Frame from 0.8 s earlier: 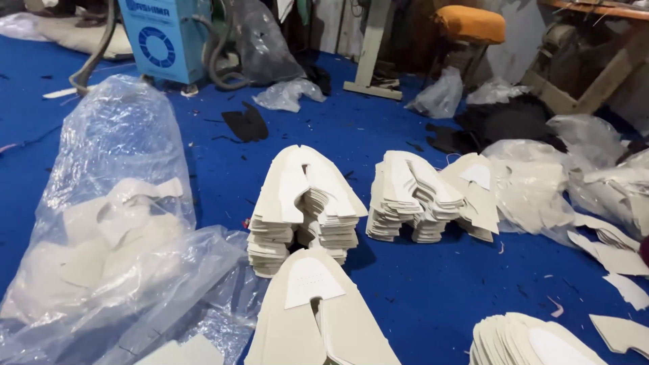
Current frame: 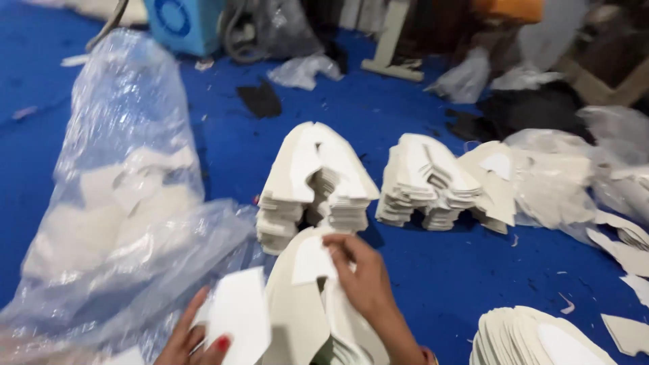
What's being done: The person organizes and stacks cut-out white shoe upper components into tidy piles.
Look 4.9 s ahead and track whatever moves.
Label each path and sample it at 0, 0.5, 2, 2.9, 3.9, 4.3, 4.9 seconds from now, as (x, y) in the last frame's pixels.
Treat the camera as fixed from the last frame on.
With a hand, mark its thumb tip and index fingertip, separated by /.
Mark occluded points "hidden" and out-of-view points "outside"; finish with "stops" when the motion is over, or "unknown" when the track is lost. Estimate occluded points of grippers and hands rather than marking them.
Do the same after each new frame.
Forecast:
white curved shoe side panel: (238, 322) (258, 326) (262, 316) (266, 317) (265, 321) (264, 322) (255, 317)
left hand: (226, 337)/(204, 298) (247, 316)/(237, 278) (255, 301)/(245, 269) (261, 302)/(249, 268) (262, 297)/(251, 260) (263, 296)/(257, 268) outside/(246, 352)
right hand: (327, 249)/(321, 241) (293, 242)/(291, 219) (295, 251)/(291, 227) (307, 261)/(284, 249) (309, 267)/(284, 256) (304, 271)/(278, 258) (282, 282)/(266, 256)

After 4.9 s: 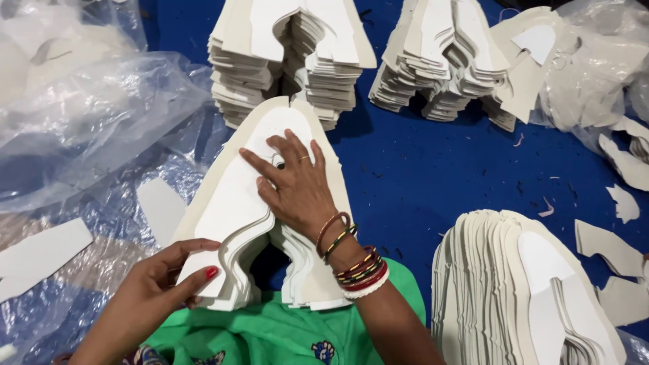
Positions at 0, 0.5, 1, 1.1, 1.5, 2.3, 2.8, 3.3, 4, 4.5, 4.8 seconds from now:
white curved shoe side panel: (225, 218) (226, 225) (207, 232) stops
white curved shoe side panel: (162, 211) (162, 211) (162, 211) (162, 211) (162, 211) (115, 213) (344, 214) (316, 229) stops
left hand: (213, 270)/(217, 252) (208, 290)/(211, 276) (274, 232)/(262, 201) (271, 226)/(266, 202) unknown
right hand: (261, 184)/(242, 152) (262, 184)/(244, 153) (267, 190)/(261, 152) (267, 189)/(263, 150) (244, 174)/(240, 135) (142, 297)/(130, 199) (354, 214)/(351, 202) (326, 223)/(325, 219) stops

